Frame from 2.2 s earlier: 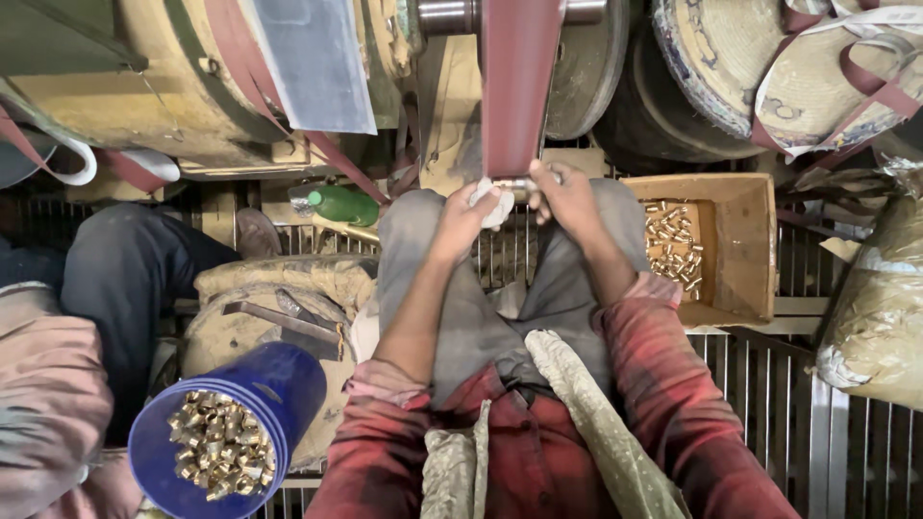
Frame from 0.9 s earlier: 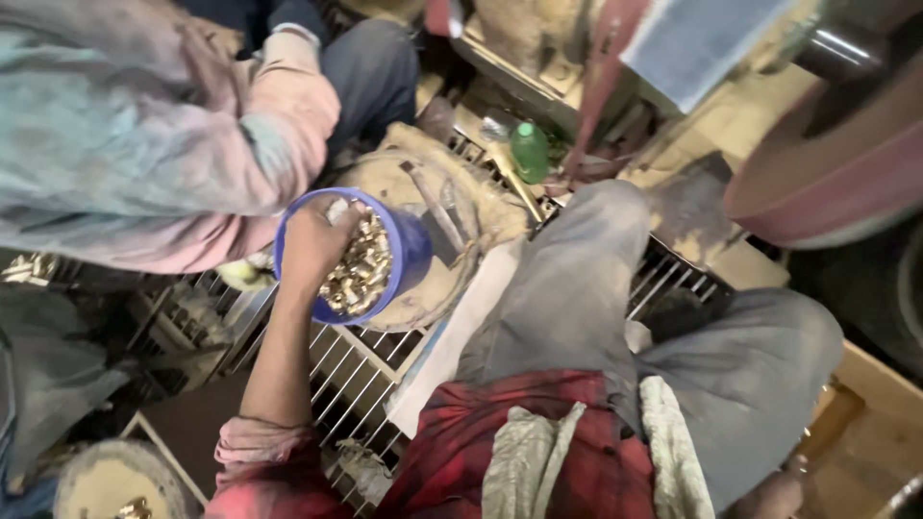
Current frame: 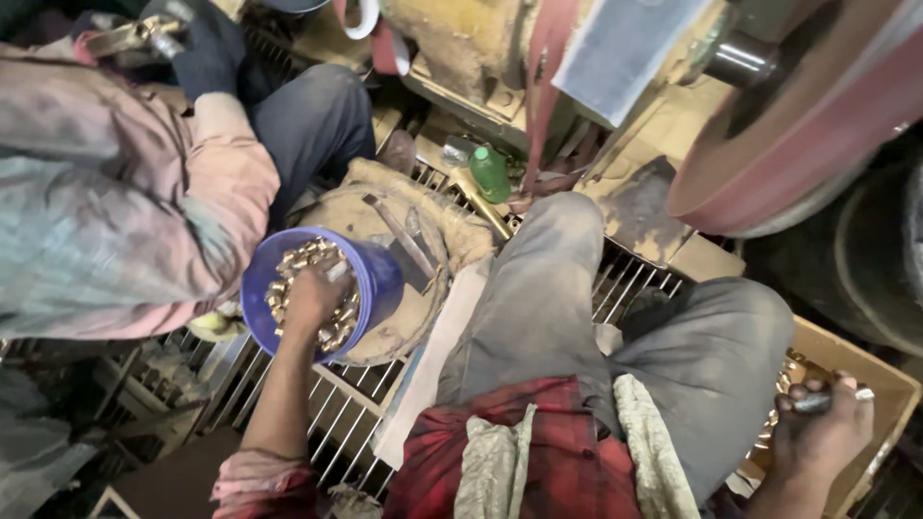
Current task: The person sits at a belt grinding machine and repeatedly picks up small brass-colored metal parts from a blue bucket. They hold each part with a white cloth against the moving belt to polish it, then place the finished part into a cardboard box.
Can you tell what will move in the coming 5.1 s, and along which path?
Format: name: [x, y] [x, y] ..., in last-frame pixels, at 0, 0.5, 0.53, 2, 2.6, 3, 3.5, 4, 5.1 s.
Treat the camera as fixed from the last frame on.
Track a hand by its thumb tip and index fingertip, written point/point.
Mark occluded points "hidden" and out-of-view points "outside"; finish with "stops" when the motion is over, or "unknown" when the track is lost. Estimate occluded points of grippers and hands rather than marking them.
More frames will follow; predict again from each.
white cloth pad: [336, 270] [268, 267] [266, 265] [589, 302] [605, 323] [500, 226] [471, 252] [592, 289] [617, 247]
silver metal holder rod: [832, 399] [838, 392] [829, 382] [626, 322] [648, 329] [652, 329] [656, 337] [646, 316] [680, 255]
small brass fitting: hidden hidden hidden [638, 295] [672, 307] [661, 303] [641, 303] [616, 294] [638, 248]
left hand: [351, 278]/[340, 263] [298, 265]/[290, 251] [296, 261]/[288, 246] [581, 274]/[609, 258] [619, 332]/[640, 300] [521, 240]/[508, 198] [472, 265]/[479, 234] [601, 297]/[611, 277] [635, 238]/[640, 237]
right hand: [842, 385]/[835, 384] [829, 382]/[835, 371] [816, 376]/[826, 361] [602, 314]/[611, 295] [631, 329]/[627, 306] [627, 322]/[636, 312] [638, 333]/[647, 315] [629, 322]/[639, 297] [663, 249]/[664, 239]

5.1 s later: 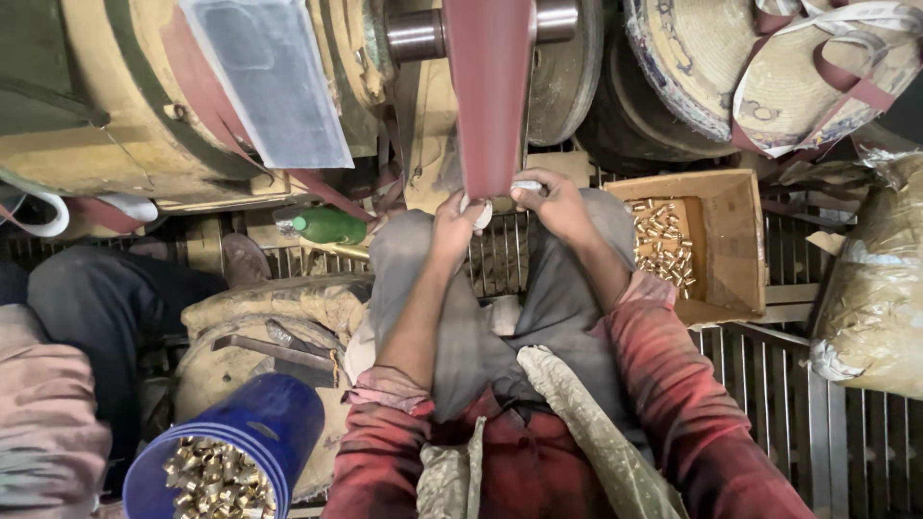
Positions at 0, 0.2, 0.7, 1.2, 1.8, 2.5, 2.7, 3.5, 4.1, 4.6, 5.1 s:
white cloth pad: [477, 211] [476, 210] [471, 225] [478, 215] [473, 212] [478, 215] [477, 217] [474, 224] [479, 215] [478, 214] [475, 234]
silver metal holder rod: [526, 186] [524, 185] [524, 202] [531, 189] [522, 188] [525, 191] [527, 191] [526, 202] [529, 189] [531, 187] [529, 214]
left hand: [485, 195]/[490, 189] [485, 191]/[491, 187] [481, 212]/[481, 204] [485, 197]/[491, 194] [484, 200]/[486, 192] [485, 200]/[488, 190] [486, 199]/[490, 190] [484, 210]/[483, 199] [488, 200]/[491, 188] [488, 195]/[492, 185] [485, 225]/[484, 206]
right hand: [511, 190]/[507, 180] [510, 190]/[508, 177] [520, 205]/[517, 199] [513, 185]/[513, 189] [512, 193]/[512, 183] [516, 196]/[516, 186] [514, 191]/[514, 185] [516, 200]/[515, 193] [513, 187]/[512, 184] [516, 171]/[513, 189] [519, 217]/[518, 206]

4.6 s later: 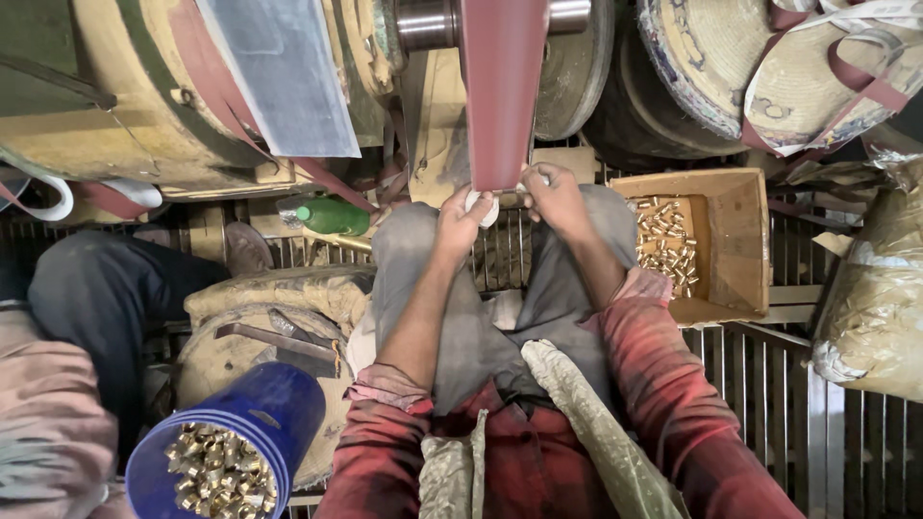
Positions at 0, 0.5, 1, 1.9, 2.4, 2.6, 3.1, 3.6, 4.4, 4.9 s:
white cloth pad: [483, 208] [479, 228] [481, 207] [482, 234] [223, 405] [245, 391] [311, 352] [416, 322] [375, 300] [415, 256]
silver metal holder rod: [537, 182] [534, 208] [534, 181] [576, 203] [583, 204] [586, 204] [594, 206] [451, 307] [517, 262] [545, 264]
small brass fitting: [502, 192] [502, 209] [500, 188] [584, 199] hidden hidden hidden hidden hidden hidden
small brass fitting: hidden hidden hidden hidden hidden hidden [335, 326] [430, 313] [492, 252] [506, 257]
left hand: [493, 188]/[498, 179] [490, 219]/[489, 200] [490, 193]/[495, 189] [488, 232]/[491, 213] [235, 396]/[211, 395] [250, 422]/[232, 423] [338, 347]/[320, 331] [437, 333]/[427, 304] [397, 299]/[359, 275] [432, 268]/[421, 238]
right hand: [523, 165]/[518, 183] [524, 211]/[523, 200] [521, 179]/[519, 174] [566, 213]/[570, 198] [684, 172]/[680, 165] [693, 177]/[690, 169] [591, 233]/[596, 199] [458, 319]/[442, 300] [519, 267]/[502, 255] [531, 276]/[525, 249]

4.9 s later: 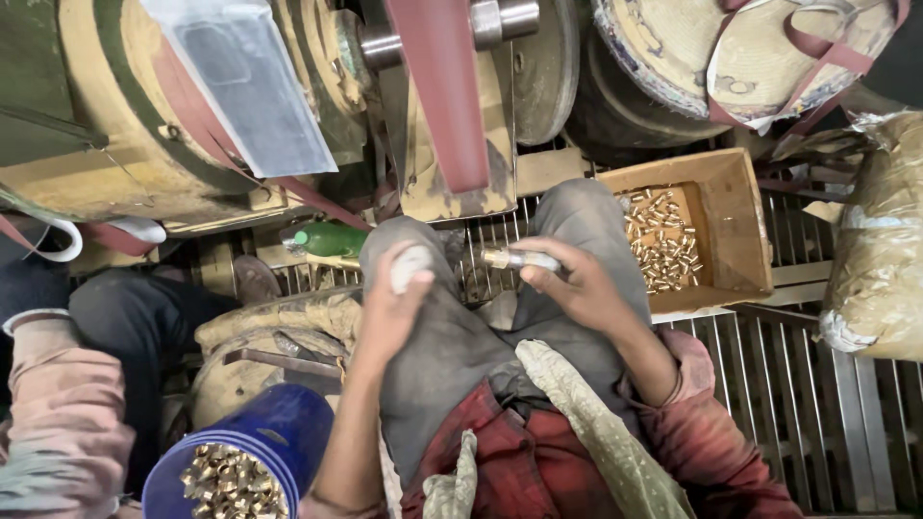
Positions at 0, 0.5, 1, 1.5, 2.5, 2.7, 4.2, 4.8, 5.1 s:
white cloth pad: [410, 267] [462, 225] [468, 219] [465, 216] [476, 216] [486, 194] [475, 213] stops
silver metal holder rod: [535, 261] [512, 203] [516, 190] [513, 188] [527, 187] [539, 164] [526, 183] [517, 194] [517, 190]
small brass fitting: [496, 258] [481, 210] [485, 202] [483, 197] [498, 201] [509, 178] hidden [488, 203] [487, 198]
left hand: [426, 277]/[414, 249] [471, 220]/[475, 208] [475, 205]/[480, 202] [476, 203]/[480, 202] [482, 191]/[487, 191] [498, 168]/[500, 163] [484, 194]/[489, 189] [478, 207]/[481, 196] [478, 201]/[485, 197]
right hand: [522, 274]/[514, 249] [502, 213]/[503, 198] [498, 193]/[499, 187] [502, 194]/[500, 185] [510, 188]/[512, 184] [523, 167]/[524, 164] [508, 175]/[506, 181] [505, 195]/[505, 184] [506, 195]/[507, 183]

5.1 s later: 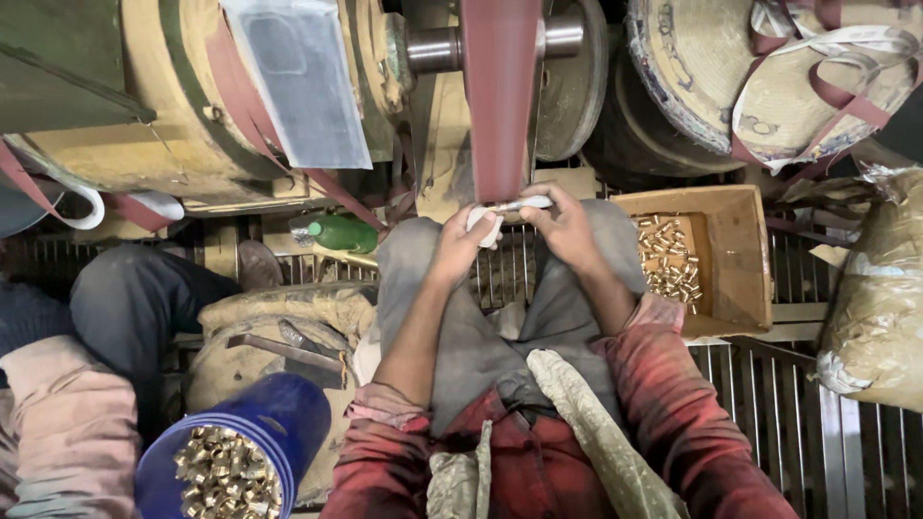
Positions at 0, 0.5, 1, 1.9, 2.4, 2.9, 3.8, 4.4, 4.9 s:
white cloth pad: [485, 225] [484, 225] [485, 220] [360, 297] [249, 390] [255, 350] [450, 236] [466, 261] [478, 228]
silver metal holder rod: [532, 203] [537, 200] [528, 199] [701, 198] hidden hidden [562, 232] [527, 264] [529, 211]
small brass fitting: [502, 209] [503, 207] [504, 205] [701, 186] hidden hidden hidden hidden hidden
small brass fitting: hidden hidden hidden hidden hidden hidden [553, 209] [492, 260] [500, 215]
left hand: [493, 211]/[499, 207] [496, 208]/[500, 203] [494, 203]/[500, 200] [373, 301]/[369, 279] [262, 381]/[238, 377] [274, 332]/[262, 320] [472, 244]/[455, 226] [475, 269]/[469, 241] [487, 227]/[490, 215]
right hand: [521, 208]/[523, 196] [519, 194]/[517, 196] [521, 173]/[515, 198] [691, 203]/[692, 197] unknown

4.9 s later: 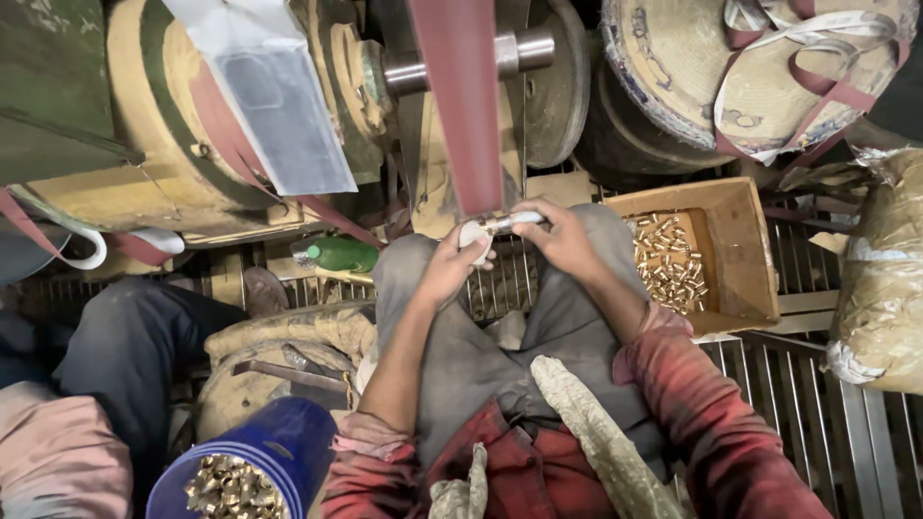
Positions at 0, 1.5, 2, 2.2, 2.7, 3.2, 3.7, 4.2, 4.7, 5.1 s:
white cloth pad: [475, 239] [477, 231] [472, 270] [476, 264] [476, 231] [478, 234] [477, 230] [479, 233] [479, 227] [476, 235]
silver metal holder rod: [524, 219] [517, 212] [539, 258] [531, 245] [524, 208] [532, 205] [517, 206] [527, 209] [525, 202] [524, 213]
small brass fitting: [495, 225] [493, 215] [500, 260] [497, 250] [492, 216] [492, 215] [493, 213] [495, 216] [493, 211] [492, 219]
left hand: [483, 238]/[486, 226] [486, 220]/[490, 216] [489, 272]/[488, 249] [487, 257]/[488, 239] [485, 218]/[490, 215] [487, 220]/[492, 214] [486, 217]/[489, 212] [486, 220]/[492, 219] [487, 214]/[492, 212] [484, 226]/[489, 222]
right hand: [514, 227]/[514, 212] [513, 190]/[513, 214] [529, 267]/[529, 249] [522, 252]/[521, 235] [510, 211]/[510, 203] [517, 198]/[510, 208] [512, 179]/[509, 208] [512, 209]/[510, 207] [506, 199]/[505, 196] [513, 221]/[514, 207]

